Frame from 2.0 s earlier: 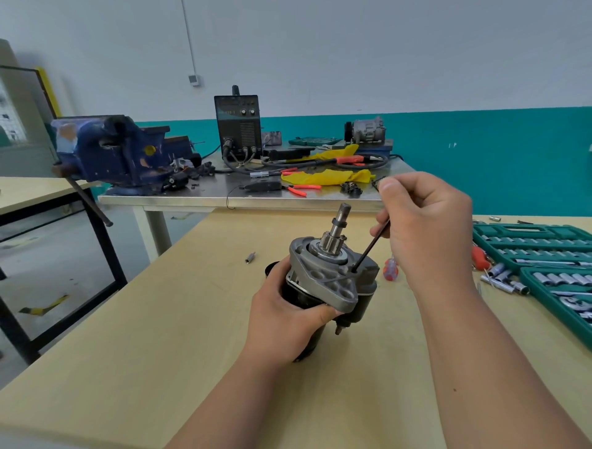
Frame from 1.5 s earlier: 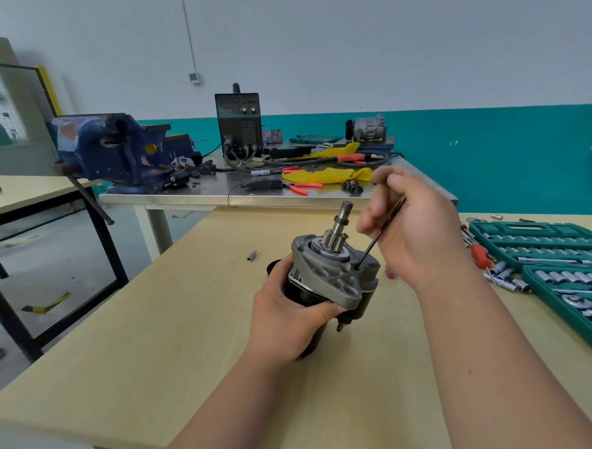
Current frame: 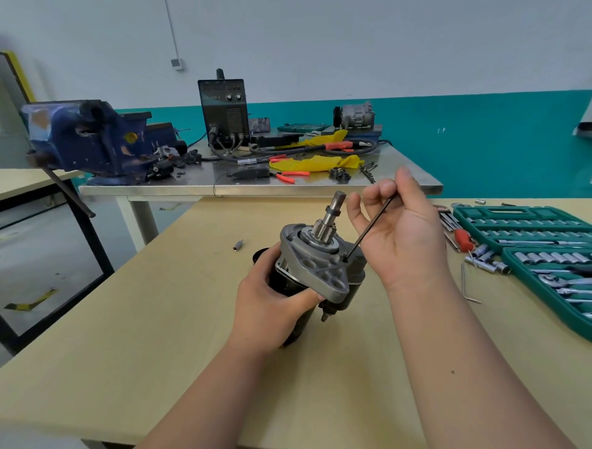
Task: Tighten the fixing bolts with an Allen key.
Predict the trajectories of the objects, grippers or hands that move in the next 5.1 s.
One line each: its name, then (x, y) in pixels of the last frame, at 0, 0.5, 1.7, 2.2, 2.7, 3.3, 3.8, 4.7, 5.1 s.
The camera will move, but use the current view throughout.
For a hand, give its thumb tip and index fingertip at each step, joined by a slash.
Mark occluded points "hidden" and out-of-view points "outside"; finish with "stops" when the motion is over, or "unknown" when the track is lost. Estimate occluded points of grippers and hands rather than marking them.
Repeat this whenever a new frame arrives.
starter motor: (310, 276) (309, 275) (308, 273) (308, 274) (307, 274) (307, 274) (307, 275) (287, 271) (257, 256)
black Allen key: (372, 224) (373, 221) (367, 219) (364, 220) (360, 214) (361, 211) (364, 214) (426, 266) (426, 266)
left hand: (330, 287)/(307, 243) (328, 287)/(302, 242) (328, 288)/(297, 239) (329, 287)/(299, 240) (330, 284)/(294, 239) (325, 285)/(295, 240) (327, 284)/(297, 240) (300, 281)/(264, 236) (277, 265)/(262, 234)
right hand: (394, 167)/(390, 181) (399, 170)/(397, 182) (393, 169)/(376, 172) (395, 169)/(379, 169) (382, 166)/(368, 152) (385, 174)/(361, 181) (399, 172)/(370, 185) (336, 230)/(337, 230) (305, 191)/(286, 195)

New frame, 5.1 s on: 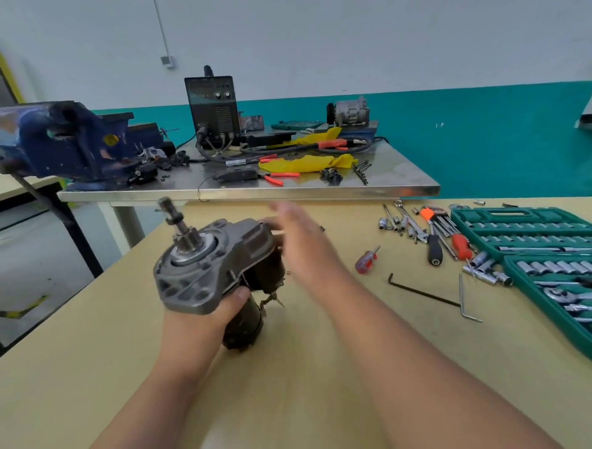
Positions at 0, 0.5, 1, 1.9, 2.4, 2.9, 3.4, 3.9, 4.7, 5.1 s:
starter motor: (225, 278) (199, 274) (198, 269) (212, 274) (319, 267) (312, 273) (312, 280) (308, 277) (309, 275) (313, 279)
socket-head fixing bolt: hidden hidden (264, 282) (305, 242) (353, 226) (310, 255) (307, 264) (313, 265) hidden hidden
left hand: (249, 286)/(229, 252) (215, 281)/(200, 247) (220, 278)/(203, 246) (245, 291)/(234, 264) (351, 289)/(316, 244) (359, 288)/(316, 239) (361, 291)/(310, 243) (359, 293)/(318, 246) (356, 299)/(307, 254) (343, 297)/(293, 250)
right hand: (279, 202)/(260, 206) (283, 259)/(282, 259) (262, 275)/(269, 279) (305, 212)/(299, 235) (351, 205)/(348, 225) (293, 228)/(298, 241) (293, 247)/(291, 252) (310, 257)/(305, 268) (325, 277)/(321, 268) (335, 279)/(332, 275)

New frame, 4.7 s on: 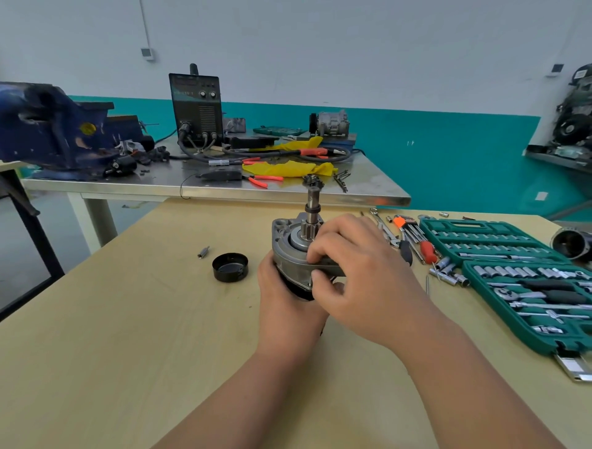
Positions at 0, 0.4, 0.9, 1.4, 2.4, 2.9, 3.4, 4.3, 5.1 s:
starter motor: (301, 268) (304, 272) (313, 273) (314, 275) (310, 277) stops
black Allen key: (386, 282) (386, 282) (386, 282) (396, 281) (343, 219) (343, 220) (337, 220) (347, 221) (352, 228)
left hand: (343, 290)/(298, 249) (331, 288)/(286, 246) (336, 288)/(300, 235) (335, 286)/(299, 237) (333, 284)/(302, 236) (336, 285)/(303, 234) (331, 284)/(301, 234) stops
right hand: (318, 268)/(314, 261) (327, 270)/(324, 266) (420, 244)/(409, 243) (390, 247)/(383, 262) (342, 208)/(327, 202) (316, 222)/(328, 222) (321, 223)/(320, 226) (312, 234)/(328, 235) (328, 234)/(316, 222)

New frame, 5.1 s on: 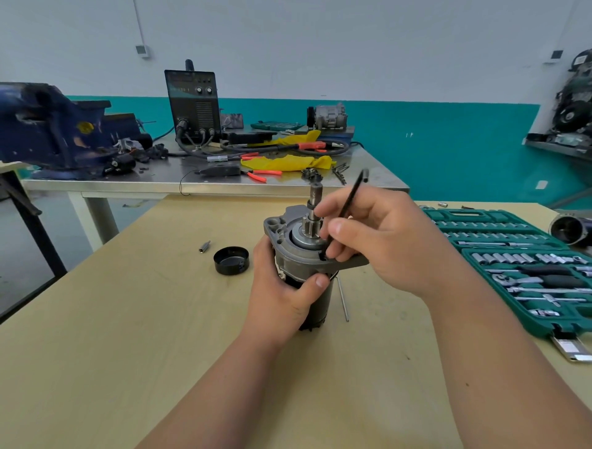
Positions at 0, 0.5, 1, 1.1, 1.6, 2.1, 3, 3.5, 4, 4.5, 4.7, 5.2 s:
starter motor: (309, 266) (308, 266) (308, 265) (309, 265) (309, 268) (308, 264) (309, 265) (308, 265) (308, 264) (317, 271) (315, 279) (261, 341)
black Allen key: (345, 209) (332, 205) (359, 212) (352, 209) (334, 209) (343, 202) (354, 203) (343, 205) (341, 201) (373, 287) stops
socket-head fixing bolt: (324, 256) (325, 258) (325, 253) (324, 252) (331, 261) (327, 247) (329, 251) (327, 252) (328, 252) (337, 273) (324, 306) hidden
left hand: (333, 271)/(296, 225) (330, 276)/(293, 227) (334, 275)/(294, 224) (332, 273)/(294, 225) (335, 280)/(290, 226) (326, 270)/(285, 225) (333, 272)/(285, 224) (333, 271)/(284, 224) (335, 274)/(284, 225) (275, 226)/(291, 230) (272, 205)/(311, 236) (271, 297)/(260, 305)
right hand: (325, 222)/(313, 210) (320, 224)/(315, 230) (324, 224)/(313, 222) (323, 228)/(314, 222) (307, 231)/(329, 236) (329, 217)/(323, 221) (332, 222)/(320, 223) (320, 216)/(329, 228) (317, 208)/(339, 232) (376, 221)/(353, 247) (371, 224)/(343, 249) (292, 251)/(278, 286)

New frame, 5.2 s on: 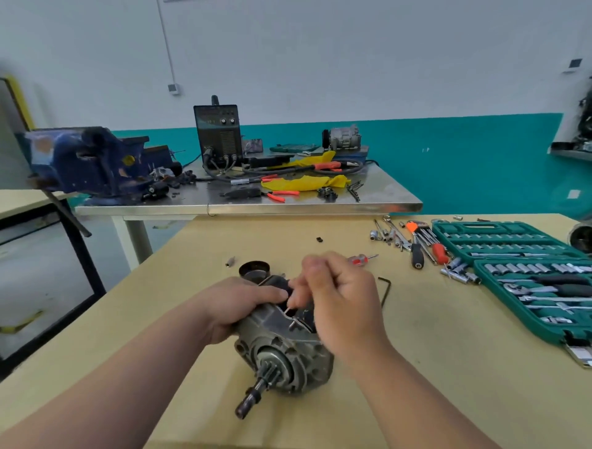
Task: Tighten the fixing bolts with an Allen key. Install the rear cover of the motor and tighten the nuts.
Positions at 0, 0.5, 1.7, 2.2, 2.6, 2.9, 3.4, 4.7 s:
starter motor: (282, 343) (323, 294) (221, 268) (293, 244) (307, 262) (290, 260) (290, 255) (295, 259)
black round rear cover: (254, 271) (254, 271) (265, 254) (309, 189) (313, 183) (295, 177) (257, 172) (277, 192)
left hand: (290, 303)/(281, 311) (328, 292)/(311, 244) (204, 276)/(196, 256) (341, 287)/(307, 253) (266, 185)/(274, 183) (285, 200)/(287, 186) (301, 214)/(280, 185) (301, 212)/(284, 185)
right hand: (306, 259)/(295, 289) (368, 237)/(338, 247) (254, 260)/(261, 244) (321, 167)/(303, 197) (323, 162)/(318, 177) (300, 162)/(298, 169) (267, 179)/(267, 161) (288, 192)/(278, 189)

